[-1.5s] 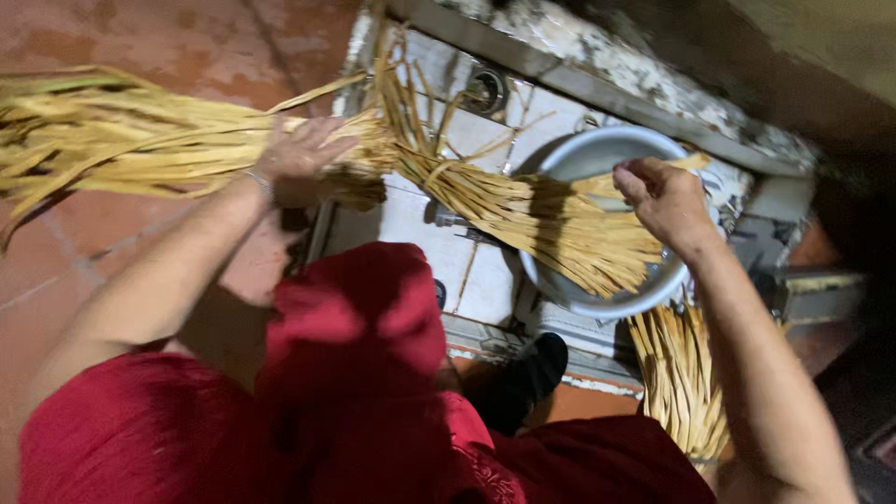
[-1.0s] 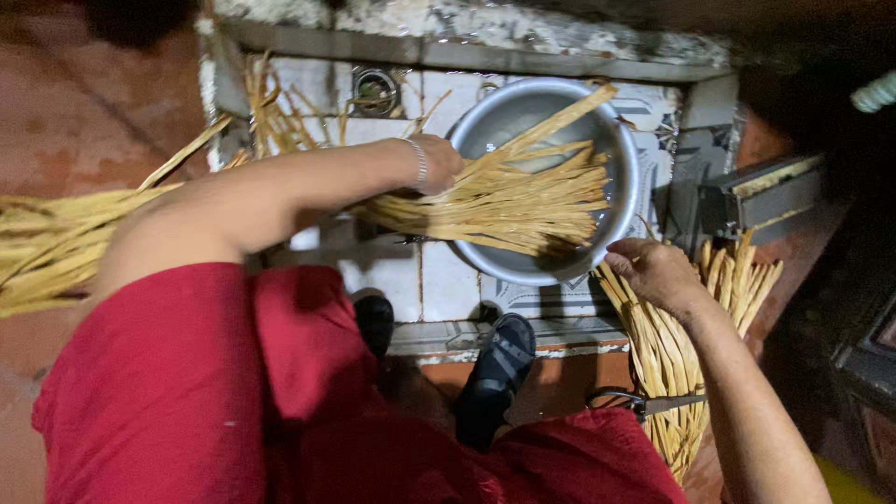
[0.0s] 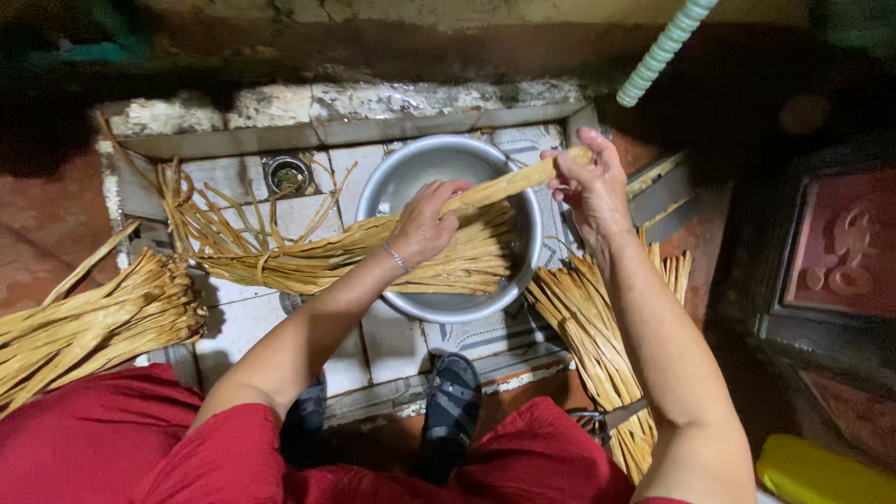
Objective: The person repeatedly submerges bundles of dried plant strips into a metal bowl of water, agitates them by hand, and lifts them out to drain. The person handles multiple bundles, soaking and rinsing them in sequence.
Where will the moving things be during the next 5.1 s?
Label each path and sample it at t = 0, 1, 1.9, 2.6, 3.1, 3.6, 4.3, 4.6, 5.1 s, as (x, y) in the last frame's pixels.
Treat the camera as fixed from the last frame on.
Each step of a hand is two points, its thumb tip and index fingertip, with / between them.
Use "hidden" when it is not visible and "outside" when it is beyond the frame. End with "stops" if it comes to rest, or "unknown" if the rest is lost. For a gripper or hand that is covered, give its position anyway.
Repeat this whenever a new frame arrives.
small bunch of dried plant strips: (455, 206) (431, 243) (426, 242) (435, 229) (420, 248) (478, 245) (560, 251) (558, 263) (522, 250)
left hand: (458, 214)/(467, 183) (454, 226)/(447, 233) (452, 223)/(448, 234) (455, 213)/(453, 203) (477, 230)/(478, 209) (507, 220)/(508, 228) (575, 248)/(568, 265) (545, 275)/(532, 285) (421, 274)/(405, 283)
right hand: (565, 158)/(575, 141) (526, 205)/(524, 191) (508, 213)/(504, 197) (524, 208)/(527, 190) (511, 215)/(518, 204) (553, 176)/(535, 164) (652, 149)/(650, 157) (734, 157)/(729, 156) (802, 205)/(791, 203)

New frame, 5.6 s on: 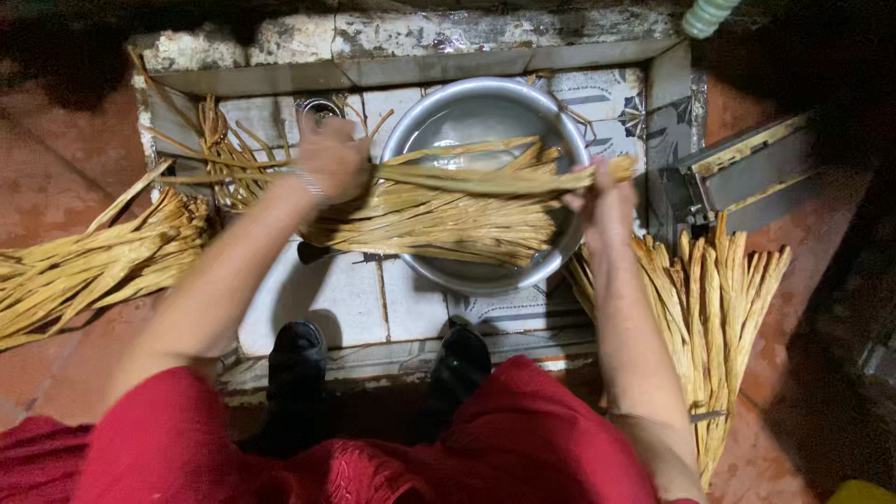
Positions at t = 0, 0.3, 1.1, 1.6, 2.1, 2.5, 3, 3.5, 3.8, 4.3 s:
small bunch of dried plant strips: (448, 179) (407, 190) (439, 211) (456, 214) (458, 207) (538, 224) (488, 253) (491, 273) (486, 272) (492, 255)
left hand: (354, 170)/(361, 153) (492, 156)/(474, 115) (508, 172)/(500, 152) (508, 191)/(512, 178) (551, 179)/(542, 173) (456, 237)/(462, 234) (357, 239)/(359, 211) (474, 194)/(469, 188) (465, 161)/(468, 164) (547, 165)/(556, 163)
right hand: (605, 159)/(591, 159) (544, 188)/(534, 191) (571, 151)/(564, 145) (549, 156)/(537, 156) (599, 148)/(583, 145) (770, 173)/(764, 185) (722, 176)/(706, 181) (614, 168)/(599, 169) (578, 166)/(558, 168) (571, 151)/(557, 150)

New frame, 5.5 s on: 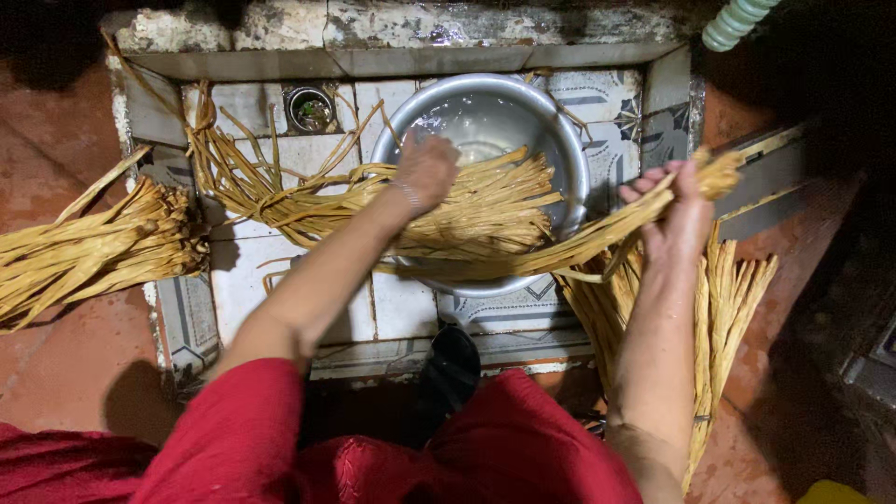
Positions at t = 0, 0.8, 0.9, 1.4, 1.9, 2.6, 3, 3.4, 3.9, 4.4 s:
small bunch of dried plant strips: (511, 263) (501, 264) (509, 254) (529, 247) (563, 248) (536, 263) (528, 279) (529, 254) (522, 248) (543, 245)
left hand: (451, 171)/(449, 165) (567, 170)/(567, 181) (588, 175)/(589, 176) (569, 229)/(555, 220) (428, 262)/(435, 250) (448, 172)/(451, 161) (467, 157)/(467, 159) (513, 201)/(517, 194) (566, 182)/(558, 180) (523, 268)/(497, 258)
right hand: (692, 169)/(666, 171) (586, 155)/(579, 142) (596, 156)/(581, 148) (688, 163)/(671, 159) (779, 211)/(773, 206) (673, 180)/(682, 177) (607, 167)/(591, 170) (597, 149)/(592, 137) (606, 144)/(589, 146) (732, 161)/(726, 168)

